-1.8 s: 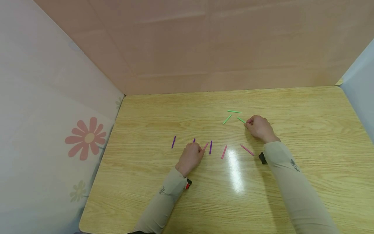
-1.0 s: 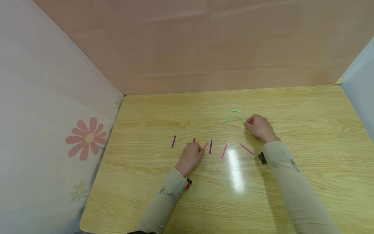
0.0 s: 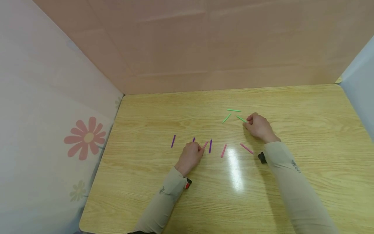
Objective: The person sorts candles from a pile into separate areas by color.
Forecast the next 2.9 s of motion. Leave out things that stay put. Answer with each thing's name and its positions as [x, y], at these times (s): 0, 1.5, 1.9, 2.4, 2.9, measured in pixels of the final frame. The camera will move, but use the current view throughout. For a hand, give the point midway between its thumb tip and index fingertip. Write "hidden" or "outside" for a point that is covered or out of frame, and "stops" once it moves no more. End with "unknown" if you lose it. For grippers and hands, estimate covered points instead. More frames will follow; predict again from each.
left hand: [206, 154] [206, 153] [206, 153] [206, 153] [193, 146]
right hand: [251, 122] [248, 149] stops

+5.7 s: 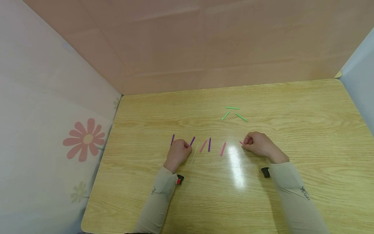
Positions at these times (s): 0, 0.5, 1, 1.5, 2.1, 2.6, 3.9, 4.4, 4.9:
purple candle: [192, 142] [192, 142] [192, 142] [189, 140] [188, 139] [190, 136] stops
left hand: [192, 150] [192, 151] [192, 151] [189, 149] [188, 148] [189, 144] [186, 143] stops

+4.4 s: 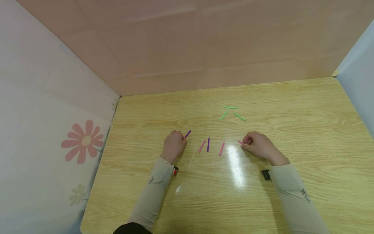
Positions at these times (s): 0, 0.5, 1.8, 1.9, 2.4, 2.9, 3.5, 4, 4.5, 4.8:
left hand: [184, 144] [185, 144] [172, 143] [173, 144] [173, 145] [172, 145] [173, 147] [174, 146] [177, 143] [180, 143]

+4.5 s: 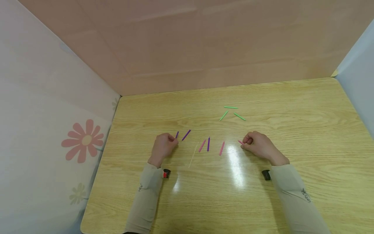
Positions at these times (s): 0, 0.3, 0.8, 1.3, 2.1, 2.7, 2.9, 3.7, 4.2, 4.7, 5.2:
purple candle: [176, 136] [179, 136] [184, 138] [186, 140] [187, 143] stops
left hand: [178, 142] [180, 143] [185, 145] [187, 147] [188, 150] [187, 152] [187, 152] [187, 152] [187, 150] [190, 146] [201, 149]

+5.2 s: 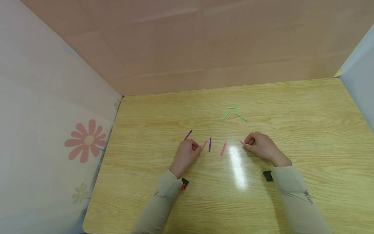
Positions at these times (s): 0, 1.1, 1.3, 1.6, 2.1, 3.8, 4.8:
purple candle: [210, 144] [210, 144] [210, 144] [213, 146] [215, 149] [199, 141] [197, 135]
left hand: [203, 150] [213, 155] [213, 155] [211, 155] [210, 159] [196, 148] [194, 141]

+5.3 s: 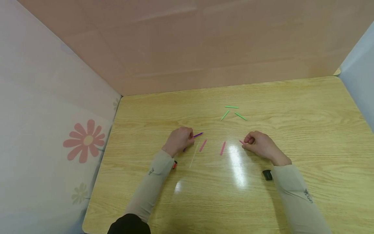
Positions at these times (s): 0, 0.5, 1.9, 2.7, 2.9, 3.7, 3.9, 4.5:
left hand: [194, 140] [195, 138] [198, 139] [204, 150] [204, 151] stops

